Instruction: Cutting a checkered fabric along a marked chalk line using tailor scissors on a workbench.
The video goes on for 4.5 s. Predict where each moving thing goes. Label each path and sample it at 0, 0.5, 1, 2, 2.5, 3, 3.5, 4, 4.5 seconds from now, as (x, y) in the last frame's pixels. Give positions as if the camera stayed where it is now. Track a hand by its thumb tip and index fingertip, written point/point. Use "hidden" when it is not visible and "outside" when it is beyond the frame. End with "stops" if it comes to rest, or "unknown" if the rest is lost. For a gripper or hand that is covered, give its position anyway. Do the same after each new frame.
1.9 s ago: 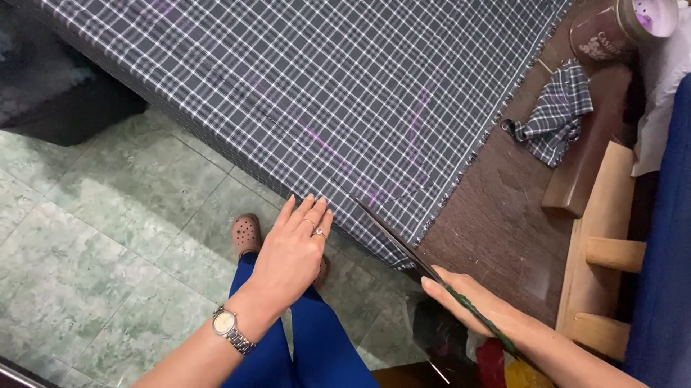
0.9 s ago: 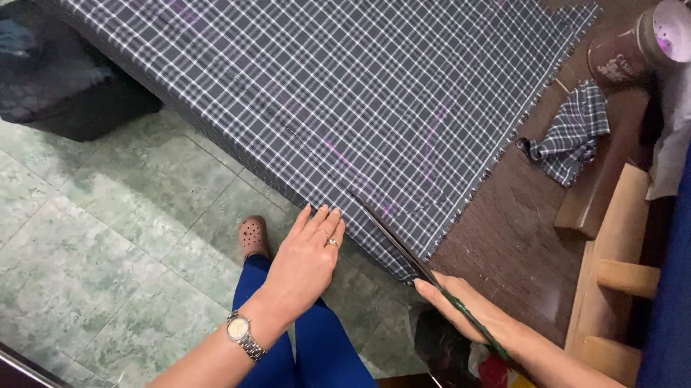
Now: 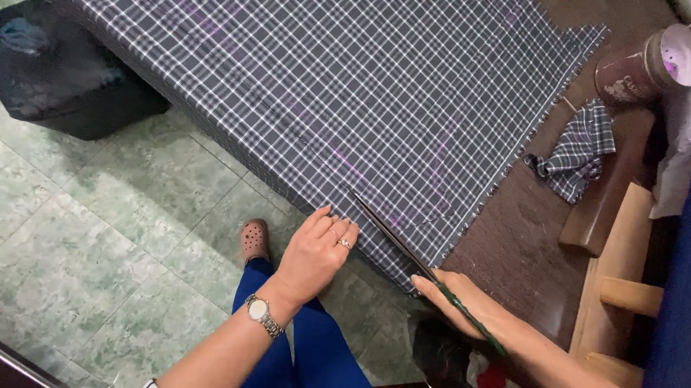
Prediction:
green-handled tailor scissors: (428, 274) (432, 271) (431, 271) (418, 258) (411, 246) (412, 246) (397, 231) (386, 216) (383, 213)
left hand: (346, 229)/(354, 228) (349, 223)/(315, 189) (348, 224)/(318, 190) (348, 227)/(318, 191) (349, 228)/(322, 199) (349, 229)/(320, 202) (348, 230)/(320, 201) (350, 231)/(322, 203) (312, 192)/(314, 199)
right hand: (411, 277)/(436, 296) (420, 279)/(442, 298) (421, 279)/(440, 296) (416, 281)/(409, 276) (391, 254)/(406, 265) (436, 252)/(404, 244) (413, 231)/(434, 234) (404, 218)/(364, 217) (405, 217)/(363, 217)

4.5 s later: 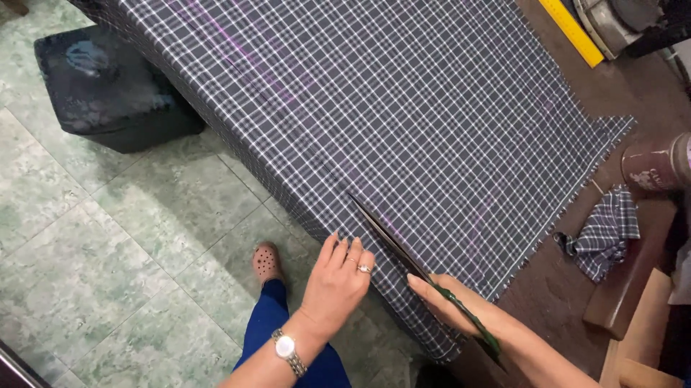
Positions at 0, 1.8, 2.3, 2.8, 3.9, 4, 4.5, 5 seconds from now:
green-handled tailor scissors: (425, 278) (402, 245) (391, 231) (391, 232) (375, 201) (370, 194) (370, 191) (354, 180)
left hand: (362, 252)/(364, 259) (356, 250)/(320, 194) (355, 253)/(320, 194) (321, 225)/(321, 194) (323, 209)/(323, 187) (322, 209)/(323, 187) (318, 206)/(322, 188) (311, 183)/(306, 205)
right hand: (445, 283)/(408, 282) (413, 244)/(438, 260) (417, 211)/(385, 240) (427, 225)/(385, 244) (391, 207)/(361, 197) (393, 201)/(357, 195) (397, 213)/(352, 194) (380, 188)/(338, 182)

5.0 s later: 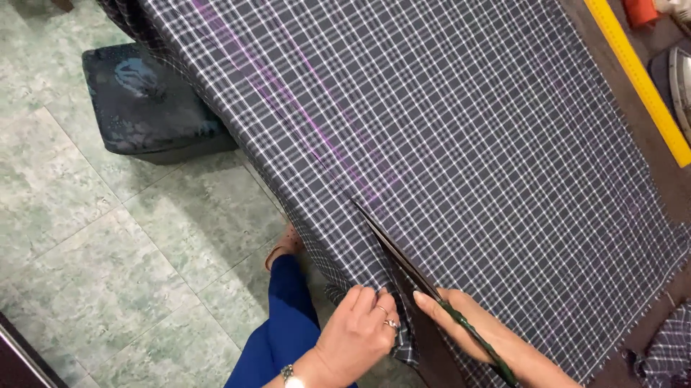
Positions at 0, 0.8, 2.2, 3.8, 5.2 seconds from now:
green-handled tailor scissors: (432, 293) (421, 277) (387, 231) (366, 193) (339, 154)
left hand: (391, 302)/(381, 321) (374, 294)/(356, 243) (366, 267)/(358, 239) (369, 257)/(360, 252) (343, 236)/(310, 176)
right hand: (456, 302)/(419, 301) (435, 266)/(414, 279) (416, 270)/(388, 236) (401, 213)/(349, 205) (349, 157)/(334, 162)

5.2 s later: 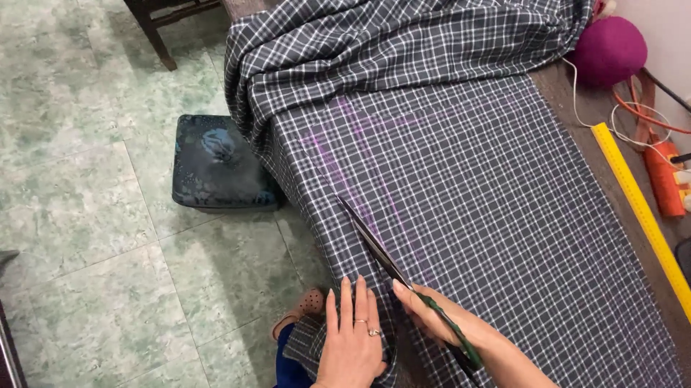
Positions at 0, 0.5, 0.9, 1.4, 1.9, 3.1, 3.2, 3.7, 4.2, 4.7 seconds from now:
green-handled tailor scissors: (406, 283) (407, 285) (393, 262) (390, 254) (381, 243) (362, 214) (362, 214) (372, 217) (447, 253) (413, 228)
large grey checkered fabric: (448, 189) (448, 189) (448, 189) (448, 189) (448, 189) (448, 189) (448, 189) (448, 189) (458, 146) (458, 118)
left hand: (388, 352)/(373, 292) (382, 320)/(373, 289) (382, 315)/(373, 294) (385, 312)/(373, 290) (389, 316)/(374, 293) (383, 306)/(372, 289) (381, 307)/(372, 291) (401, 310)/(390, 307) (351, 306)/(350, 290) (237, 137)/(249, 139)
right hand: (413, 286)/(402, 292) (419, 285)/(432, 292) (406, 258)/(397, 262) (372, 252)/(401, 283) (362, 242)/(398, 263) (342, 210)/(374, 236) (342, 210)/(374, 236) (366, 222)/(395, 242) (442, 318)/(437, 261) (424, 259)/(404, 247)

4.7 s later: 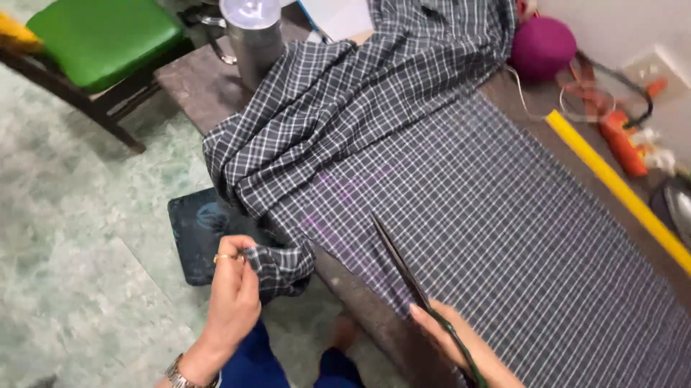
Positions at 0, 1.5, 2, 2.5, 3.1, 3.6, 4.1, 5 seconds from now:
green-handled tailor scissors: (423, 302) (269, 313) (244, 283) (234, 277) (237, 272) (232, 276) stops
large grey checkered fabric: (432, 189) (375, 181) (364, 172) (352, 173) (329, 186) (304, 160) (340, 157) (343, 159)
left hand: (248, 259)/(258, 257) (169, 115)/(171, 119) (157, 113)/(156, 121) (154, 114)/(157, 110) (153, 112)/(159, 112) (145, 110)/(153, 109) (151, 111)/(157, 110) (157, 113)/(162, 110)
right hand: (441, 339)/(419, 312) (275, 309)/(243, 325) (244, 273)/(218, 293) (232, 261)/(210, 291) (231, 257)/(219, 266) (232, 264)/(208, 288) (237, 269)/(208, 287) (231, 263)/(211, 294)

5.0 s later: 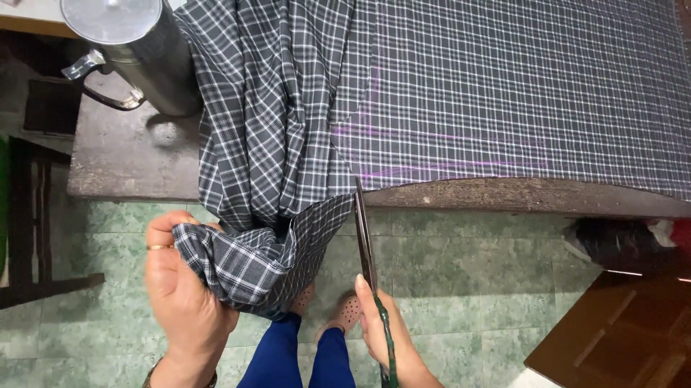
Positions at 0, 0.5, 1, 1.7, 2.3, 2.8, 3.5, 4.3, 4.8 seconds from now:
green-handled tailor scissors: (371, 283) (396, 268) (399, 261) (396, 263) (401, 263) (404, 261) (405, 246) (406, 245) (398, 228)
large grey checkered fabric: (399, 97) (402, 87) (402, 76) (411, 74) (408, 77) (406, 81) (406, 83) (406, 80) (406, 76)
left hand: (192, 231)/(189, 223) (189, 226)/(187, 218) (215, 204)/(233, 195) (295, 166)/(292, 159) (285, 165)/(277, 147) (285, 165)/(275, 136) stops
right hand: (357, 276)/(372, 310) (389, 265)/(393, 302) (392, 261)/(394, 296) (391, 265)/(395, 298) (396, 263)/(400, 298) (401, 258)/(404, 296) (400, 245)/(413, 278) (395, 243)/(417, 273) (391, 227)/(409, 259)

